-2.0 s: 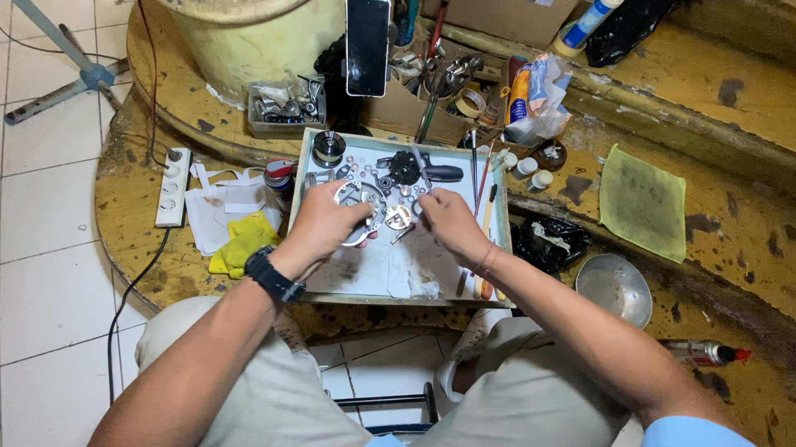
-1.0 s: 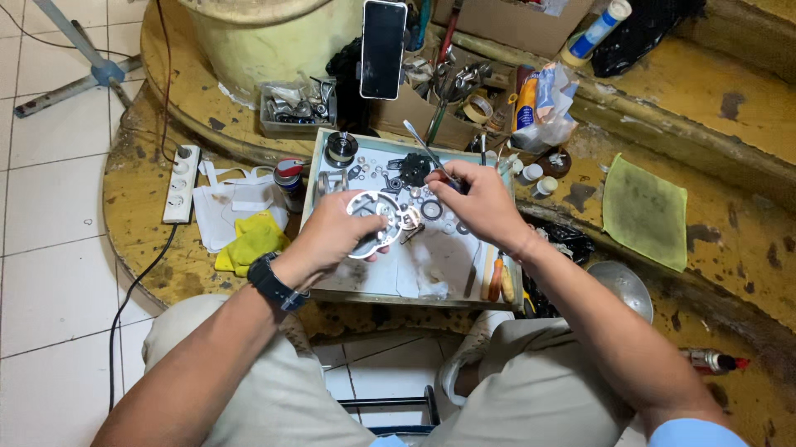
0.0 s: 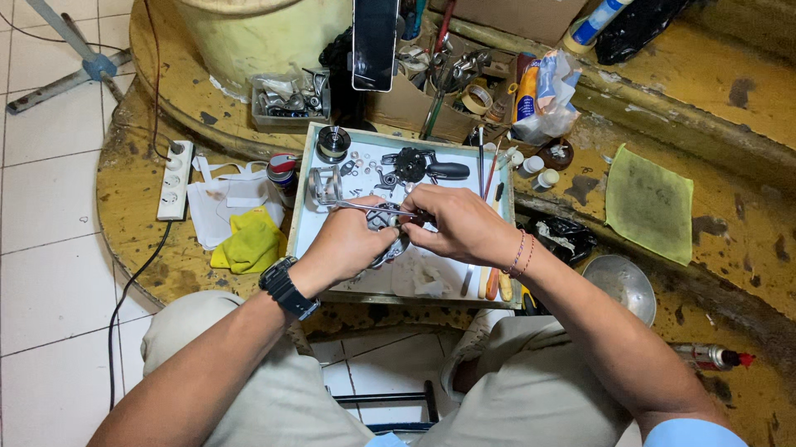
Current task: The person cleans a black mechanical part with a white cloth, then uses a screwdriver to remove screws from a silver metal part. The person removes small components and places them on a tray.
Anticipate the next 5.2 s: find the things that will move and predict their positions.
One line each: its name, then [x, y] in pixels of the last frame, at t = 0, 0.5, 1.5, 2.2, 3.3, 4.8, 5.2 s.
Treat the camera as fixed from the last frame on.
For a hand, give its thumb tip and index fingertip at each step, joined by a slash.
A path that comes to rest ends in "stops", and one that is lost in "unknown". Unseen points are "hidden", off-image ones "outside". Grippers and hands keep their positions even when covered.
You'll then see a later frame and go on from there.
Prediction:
round silver reel side plate: [384, 233] [353, 214] [373, 227] [382, 233] [381, 236] [386, 233] [352, 200]
thin flat-tipped metal tool: [383, 211] [427, 223] [469, 277] stops
left hand: [391, 226]/[395, 216] [359, 203]/[357, 188] [385, 221]/[386, 204] [399, 234]/[400, 217] [391, 223]/[393, 213] [395, 225]/[407, 221] [351, 181]/[361, 173]
right hand: [405, 228]/[410, 218] [409, 238]/[414, 231] [486, 232]/[497, 214] [480, 235]/[492, 226] [408, 232]/[406, 231] [402, 211]/[401, 209] [384, 240]/[384, 235]

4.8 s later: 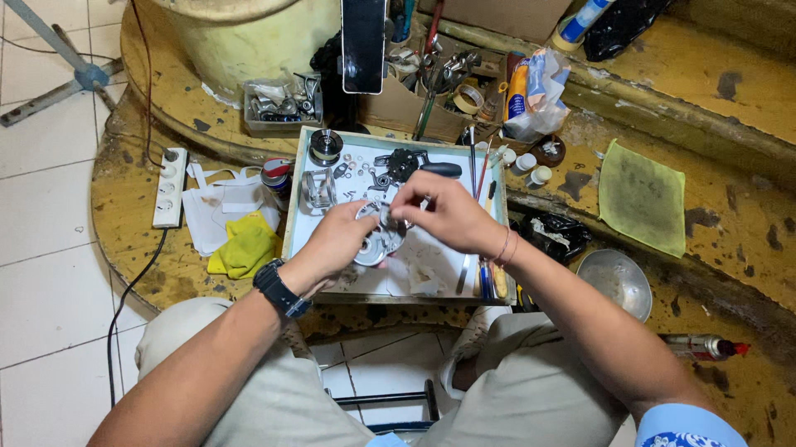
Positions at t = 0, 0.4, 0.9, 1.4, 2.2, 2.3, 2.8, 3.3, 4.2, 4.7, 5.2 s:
round silver reel side plate: [378, 233] [344, 202] [348, 210] [366, 220] [373, 223] [371, 228] [363, 234] [362, 237] [355, 230] [337, 215] [352, 223]
small dark pinion gear shaft: hidden hidden hidden hidden hidden hidden hidden hidden [393, 214] [359, 256] [352, 269]
left hand: [387, 224]/[400, 221] [342, 183]/[352, 174] [344, 194]/[357, 185] [362, 206]/[377, 194] [378, 210]/[394, 195] [373, 205]/[385, 204] [370, 211]/[376, 211] [373, 213]/[378, 213] [355, 200]/[370, 205] [331, 182]/[339, 189] [350, 199]/[358, 201]
right hand: [394, 211]/[392, 209] [378, 241]/[378, 236] [370, 236]/[377, 235] [394, 210]/[392, 208] [409, 192]/[398, 176] [401, 207]/[391, 188] [394, 217]/[390, 199] [393, 223]/[390, 204] [401, 217]/[397, 200] [367, 255]/[364, 248] [392, 213]/[389, 209]

